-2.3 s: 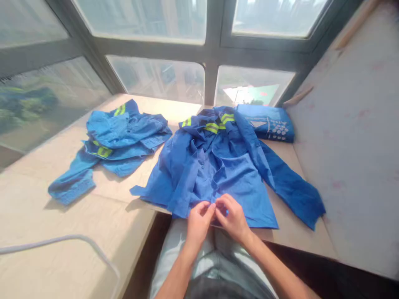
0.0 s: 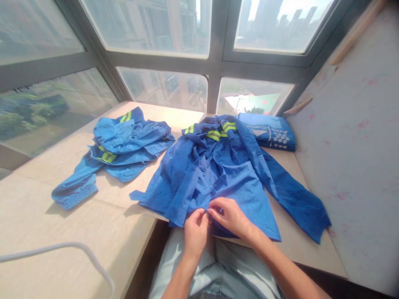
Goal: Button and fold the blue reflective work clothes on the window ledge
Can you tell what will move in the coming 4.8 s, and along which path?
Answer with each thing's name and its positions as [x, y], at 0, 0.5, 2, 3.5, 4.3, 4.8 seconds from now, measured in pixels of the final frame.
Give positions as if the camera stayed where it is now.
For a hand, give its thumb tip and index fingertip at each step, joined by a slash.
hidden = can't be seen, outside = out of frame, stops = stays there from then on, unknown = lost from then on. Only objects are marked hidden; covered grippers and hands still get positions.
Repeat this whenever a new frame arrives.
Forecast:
left hand: [211, 214]/[211, 215] [212, 217]/[210, 218] [213, 214]/[212, 221] [212, 216]/[212, 220] [213, 219]/[210, 219] [210, 233]/[214, 241]
right hand: [211, 210]/[210, 213] [215, 213]/[214, 217] [215, 215]/[216, 220] [213, 215]/[213, 219] [214, 212]/[212, 216] [219, 220]/[213, 221]

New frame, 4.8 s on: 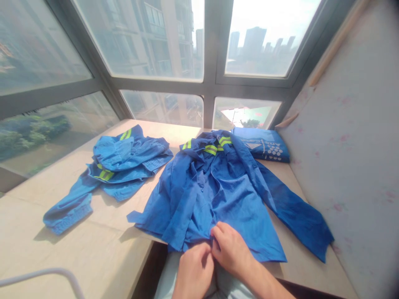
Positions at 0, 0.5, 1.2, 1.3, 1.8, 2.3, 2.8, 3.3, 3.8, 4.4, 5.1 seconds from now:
left hand: [210, 253]/[214, 262] [201, 199]/[208, 197] [202, 195]/[202, 196] [203, 194]/[203, 194] [210, 215]/[211, 213] [209, 220]/[213, 222] [211, 221]/[217, 224] [210, 220]/[214, 220] [213, 215]/[214, 218] [212, 217]/[212, 217] [212, 216]/[211, 215]
right hand: [219, 238]/[213, 240] [217, 260]/[216, 258] [215, 215]/[216, 219] [218, 215]/[217, 223] [219, 222]/[222, 224] [220, 221]/[221, 224] [216, 218]/[216, 216] [218, 221]/[214, 218] [217, 220]/[210, 215] [215, 219]/[213, 222] [216, 215]/[214, 218]

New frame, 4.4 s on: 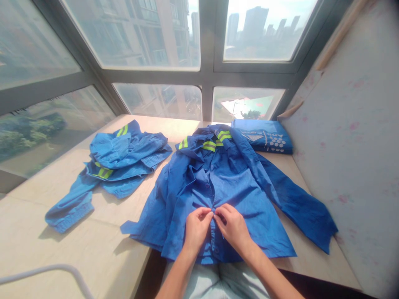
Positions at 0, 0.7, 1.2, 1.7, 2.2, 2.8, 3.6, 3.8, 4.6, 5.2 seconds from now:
left hand: [213, 212]/[213, 212] [213, 211]/[212, 211] [213, 211]/[214, 211] [212, 212]/[214, 211] [212, 211]/[213, 210] [206, 192]/[210, 188] [207, 189]/[209, 189] [206, 187]/[210, 187] [209, 186]/[213, 185] [209, 186]/[213, 185]
right hand: [217, 215]/[214, 217] [217, 210]/[215, 213] [217, 211]/[216, 214] [218, 215]/[217, 214] [217, 206]/[216, 211] [217, 191]/[218, 191] [215, 191]/[214, 192] [214, 185]/[213, 185] unknown

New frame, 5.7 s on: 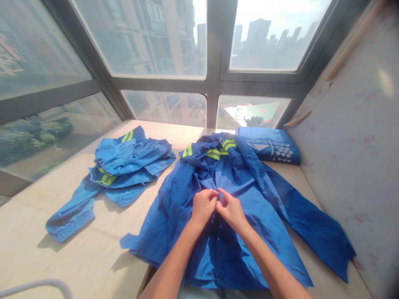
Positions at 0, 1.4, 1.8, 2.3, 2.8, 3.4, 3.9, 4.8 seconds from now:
right hand: [219, 202]/[216, 193] [221, 197]/[217, 198] [220, 196]/[218, 197] [220, 199]/[217, 200] stops

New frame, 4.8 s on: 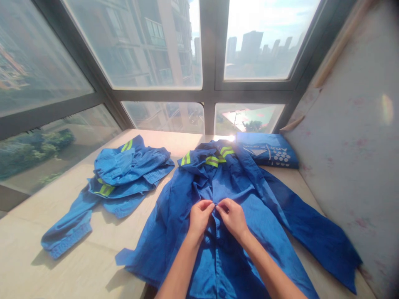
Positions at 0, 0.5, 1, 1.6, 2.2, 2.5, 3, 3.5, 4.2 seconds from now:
left hand: [216, 204]/[214, 204] [215, 207]/[215, 205] [215, 215]/[219, 214] [212, 189]/[215, 190] [214, 182]/[215, 183] [215, 177]/[214, 178] [219, 184]/[217, 183] [214, 185]/[215, 184] [216, 186]/[219, 185]
right hand: [219, 206]/[218, 210] [218, 204]/[219, 208] [214, 191]/[217, 188] [221, 188]/[219, 186] [221, 189]/[218, 186] [221, 186]/[219, 184] [223, 186]/[220, 182] [221, 185]/[220, 183] [221, 182]/[221, 180]

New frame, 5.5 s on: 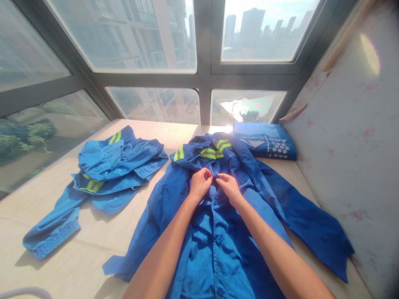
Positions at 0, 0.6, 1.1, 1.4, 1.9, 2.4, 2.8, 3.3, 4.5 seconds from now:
left hand: [211, 178]/[212, 178] [211, 178]/[214, 176] [215, 174]/[213, 177] [212, 175]/[211, 177] [211, 177]/[211, 177] [212, 176]/[210, 177] [213, 174]/[210, 176] [213, 175]/[209, 176] [196, 180]/[195, 176]
right hand: [216, 179]/[215, 176] [212, 182]/[212, 176] [209, 187]/[208, 176] [216, 176]/[214, 176] [215, 175]/[213, 178] [215, 173]/[213, 175] [214, 171]/[213, 174] [212, 172]/[213, 175] [218, 177]/[219, 186]

